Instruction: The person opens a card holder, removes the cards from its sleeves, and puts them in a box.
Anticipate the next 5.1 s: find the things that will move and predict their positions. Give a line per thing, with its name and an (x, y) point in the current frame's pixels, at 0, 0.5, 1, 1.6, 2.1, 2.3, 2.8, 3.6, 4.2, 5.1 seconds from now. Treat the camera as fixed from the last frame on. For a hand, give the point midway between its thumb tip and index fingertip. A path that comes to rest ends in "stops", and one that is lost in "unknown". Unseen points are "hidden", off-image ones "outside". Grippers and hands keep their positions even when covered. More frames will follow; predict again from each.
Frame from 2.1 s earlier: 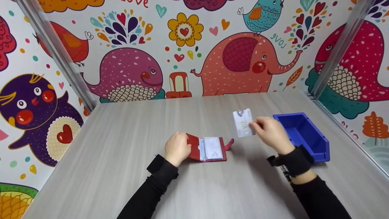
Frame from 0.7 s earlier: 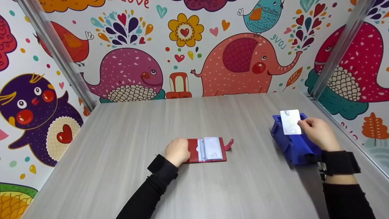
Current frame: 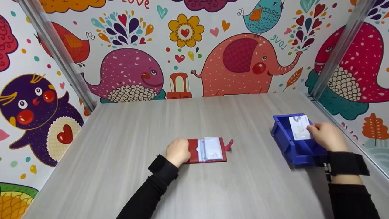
white VIP card: (300, 128) (297, 132) (299, 144) stops
right hand: (309, 131) (307, 135) (307, 137) (296, 131) (278, 131) (267, 132) (242, 135) (224, 141) (219, 143) (217, 146)

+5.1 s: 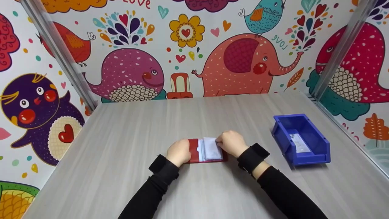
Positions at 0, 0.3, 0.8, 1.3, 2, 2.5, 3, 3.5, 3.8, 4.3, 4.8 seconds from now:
right hand: (218, 146) (216, 146) (215, 147) (213, 149) (209, 150) (205, 151) (204, 153) stops

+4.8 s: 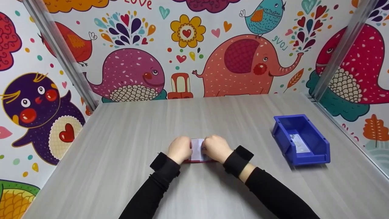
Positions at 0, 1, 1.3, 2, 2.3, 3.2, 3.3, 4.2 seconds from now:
left hand: (188, 153) (188, 153) (188, 152) (188, 153) (188, 153) (188, 153) (188, 153) (196, 149)
right hand: (204, 154) (205, 149) (211, 145) (219, 144) stops

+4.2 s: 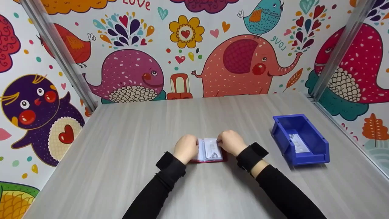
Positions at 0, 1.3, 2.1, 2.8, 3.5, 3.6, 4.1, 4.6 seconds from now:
white VIP card: (211, 148) (212, 148) (211, 148) (208, 149) (205, 149) (205, 149) (202, 148) (201, 148)
left hand: (195, 150) (202, 153) (205, 153) (200, 153) (196, 153) (196, 153) (193, 151) (190, 150)

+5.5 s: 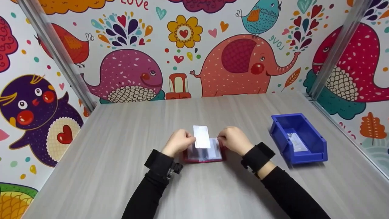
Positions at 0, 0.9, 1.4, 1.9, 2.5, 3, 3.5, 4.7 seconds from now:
white VIP card: (201, 137) (210, 138) (210, 138) (210, 137) (223, 131) (239, 127) (256, 123) (297, 126)
left hand: (190, 144) (198, 146) (199, 147) (202, 147) (192, 149) (188, 153) stops
right hand: (219, 141) (217, 144) (218, 145) (219, 142) (231, 136) (246, 132) (264, 128) (305, 131)

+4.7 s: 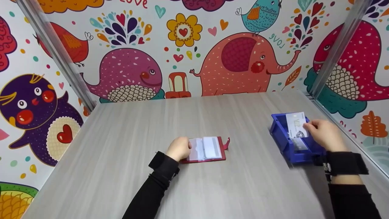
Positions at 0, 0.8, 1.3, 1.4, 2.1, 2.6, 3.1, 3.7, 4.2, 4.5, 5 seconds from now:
white VIP card: (297, 125) (297, 140) stops
right hand: (305, 130) (304, 134) (301, 132) (299, 132) (272, 128) (246, 132) (226, 139) (220, 144) (218, 146) stops

